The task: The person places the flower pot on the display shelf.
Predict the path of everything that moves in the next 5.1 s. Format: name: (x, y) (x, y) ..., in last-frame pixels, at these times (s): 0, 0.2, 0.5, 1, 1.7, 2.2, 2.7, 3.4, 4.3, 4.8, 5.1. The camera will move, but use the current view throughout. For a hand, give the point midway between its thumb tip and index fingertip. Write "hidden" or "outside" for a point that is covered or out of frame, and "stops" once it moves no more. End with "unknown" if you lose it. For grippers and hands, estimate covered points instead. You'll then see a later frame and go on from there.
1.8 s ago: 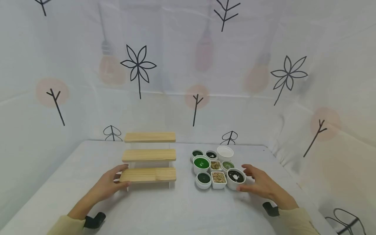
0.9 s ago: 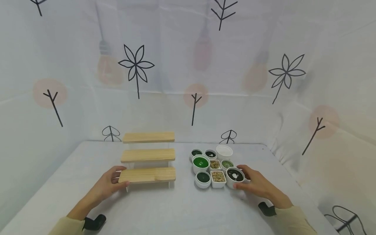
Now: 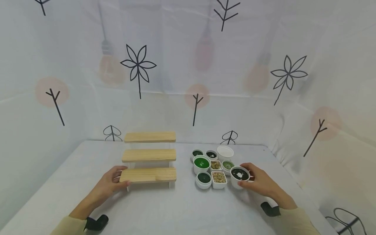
large round white pot with black filling: (240, 178) (241, 173) (238, 168) (221, 161) (189, 140) (167, 131) (144, 126) (134, 129) stops
right hand: (245, 175) (245, 172) (242, 167) (225, 159) (193, 139) (171, 129) (148, 123) (137, 125) (154, 127) (181, 139) (197, 147)

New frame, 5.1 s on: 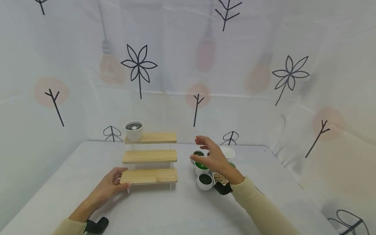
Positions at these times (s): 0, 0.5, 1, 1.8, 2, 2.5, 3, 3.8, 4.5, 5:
square white pot with pebbles: (220, 179) (220, 179) (220, 179) (221, 181) (221, 181) (221, 182) (221, 181) (225, 176) (223, 173) (212, 165)
right hand: (198, 148) (222, 164) (226, 172) (225, 178) (225, 180) (225, 182) (225, 182) (228, 176) (227, 172) (216, 164)

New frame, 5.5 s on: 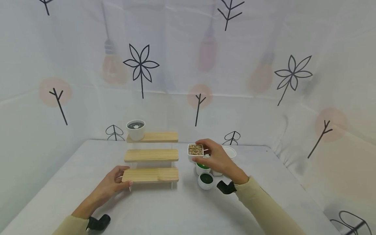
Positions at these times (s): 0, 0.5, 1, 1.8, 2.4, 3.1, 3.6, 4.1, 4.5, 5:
square white pot with pebbles: (196, 152) (177, 140) (161, 130) (154, 130) stops
right hand: (199, 151) (180, 139) (165, 129) (158, 128) (158, 128) (173, 128) (190, 139) (204, 154) (210, 164) (212, 170)

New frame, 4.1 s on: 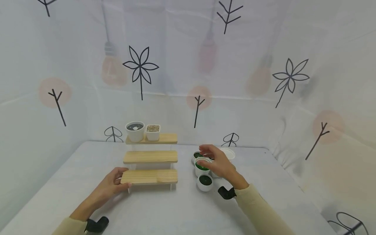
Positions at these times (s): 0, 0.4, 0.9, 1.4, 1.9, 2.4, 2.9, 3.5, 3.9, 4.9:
small round white pot with dark green filling: (205, 182) (205, 182) (205, 182) (205, 182) (205, 182) (205, 183) (205, 183) (206, 184) (205, 182) (195, 157)
right hand: (203, 155) (209, 165) (211, 172) (212, 174) (211, 178) (209, 182) (210, 182) (210, 184) (210, 182) (199, 156)

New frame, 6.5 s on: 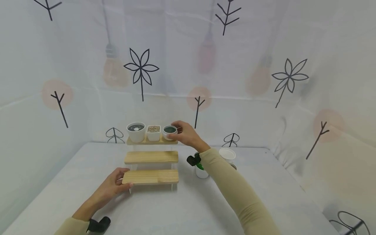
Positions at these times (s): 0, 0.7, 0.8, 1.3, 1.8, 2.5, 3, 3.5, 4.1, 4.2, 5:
right hand: (174, 131) (174, 130) (175, 130) (184, 134) (200, 144) (226, 157) (235, 164) (236, 167) (235, 169) stops

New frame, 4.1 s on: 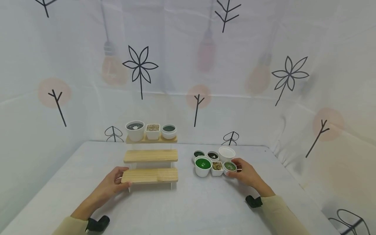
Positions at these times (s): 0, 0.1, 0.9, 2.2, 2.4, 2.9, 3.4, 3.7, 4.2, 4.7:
small round white pot with light green filling: (230, 168) (230, 169) (232, 170) (227, 161) (222, 158) (198, 152) (173, 151) (161, 152) (144, 151) (135, 151)
right hand: (235, 168) (235, 168) (235, 169) (232, 161) (226, 158) (202, 151) (178, 151) (166, 152) (148, 151) (140, 151)

